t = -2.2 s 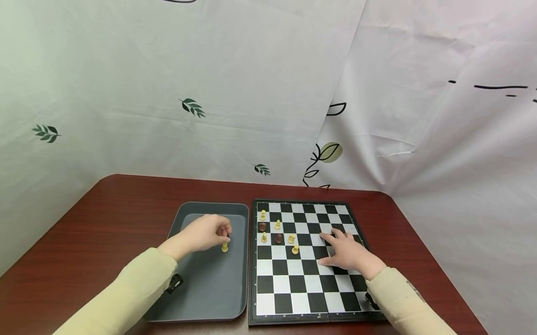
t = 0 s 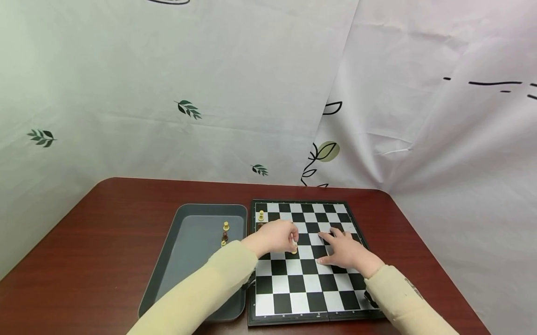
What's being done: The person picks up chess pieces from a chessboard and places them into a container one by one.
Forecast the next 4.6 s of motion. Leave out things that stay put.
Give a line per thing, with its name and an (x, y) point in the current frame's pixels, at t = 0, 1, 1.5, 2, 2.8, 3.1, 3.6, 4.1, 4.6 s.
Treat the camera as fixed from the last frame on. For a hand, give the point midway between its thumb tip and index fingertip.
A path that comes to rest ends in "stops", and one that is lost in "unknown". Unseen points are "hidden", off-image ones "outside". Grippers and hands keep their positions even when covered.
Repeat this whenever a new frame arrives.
cream chess pawn: (294, 250) (294, 249) (294, 249) (294, 250) (297, 247) (297, 248) (293, 249) (284, 245) (276, 242)
left hand: (292, 250) (291, 252) (290, 251) (290, 251) (293, 249) (293, 249) (289, 250) (280, 246) (271, 244)

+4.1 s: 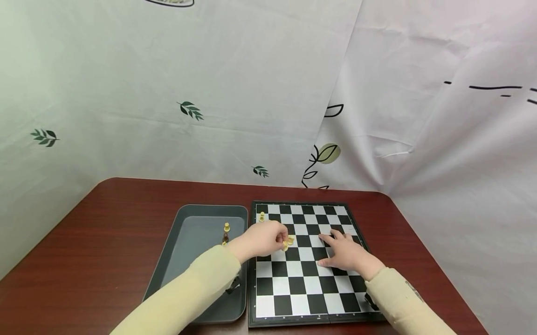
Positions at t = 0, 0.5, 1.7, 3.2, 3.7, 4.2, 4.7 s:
cream chess pawn: (285, 247) (277, 243) (235, 240) (219, 227) stops
left hand: (281, 247) (272, 245) (228, 242) (213, 228) stops

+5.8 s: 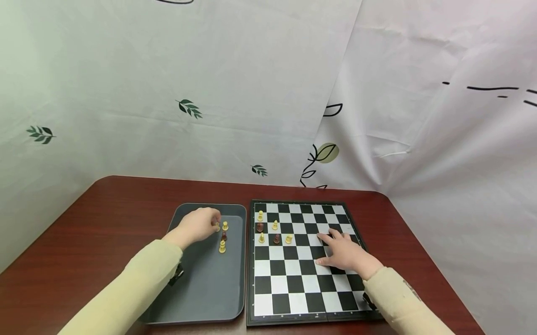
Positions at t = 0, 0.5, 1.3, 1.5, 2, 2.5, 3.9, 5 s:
left hand: (213, 228) (222, 228) (240, 228) (245, 229) (252, 233) (254, 237) stops

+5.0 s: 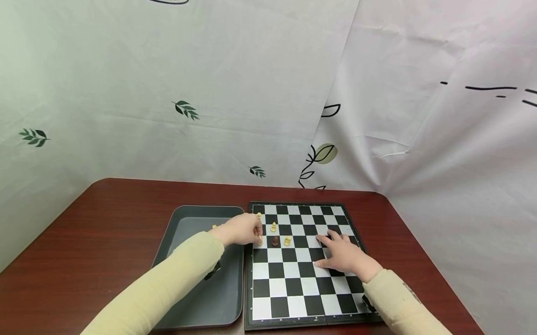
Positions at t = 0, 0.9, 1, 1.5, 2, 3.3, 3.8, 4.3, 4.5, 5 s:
cream chess pawn: (260, 241) (260, 240) (259, 240) (253, 242) (243, 243) (214, 237) stops
left hand: (255, 243) (254, 243) (253, 243) (248, 245) (236, 246) (207, 240) stops

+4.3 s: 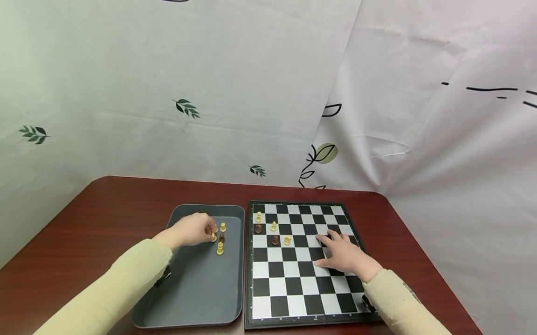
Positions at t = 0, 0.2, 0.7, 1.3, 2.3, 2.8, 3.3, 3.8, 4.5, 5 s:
left hand: (207, 241) (206, 241) (207, 242) (207, 240) (207, 235) (214, 237) (221, 241) (237, 237) (257, 239) (267, 237)

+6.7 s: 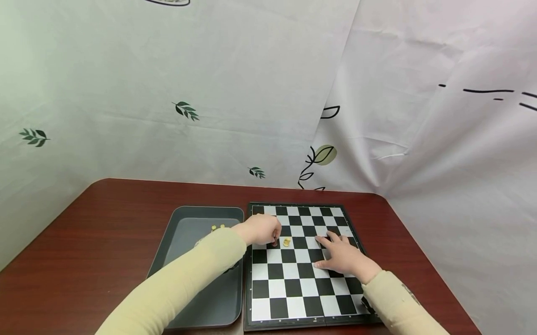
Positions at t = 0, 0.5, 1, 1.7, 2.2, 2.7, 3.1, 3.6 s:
dark brown chess piece: (274, 243) (275, 243) (275, 244) (274, 244) (274, 245) (271, 248) (267, 249) (256, 250)
left hand: (269, 242) (269, 243) (270, 243) (269, 243) (270, 245) (266, 248) (261, 250) (249, 249)

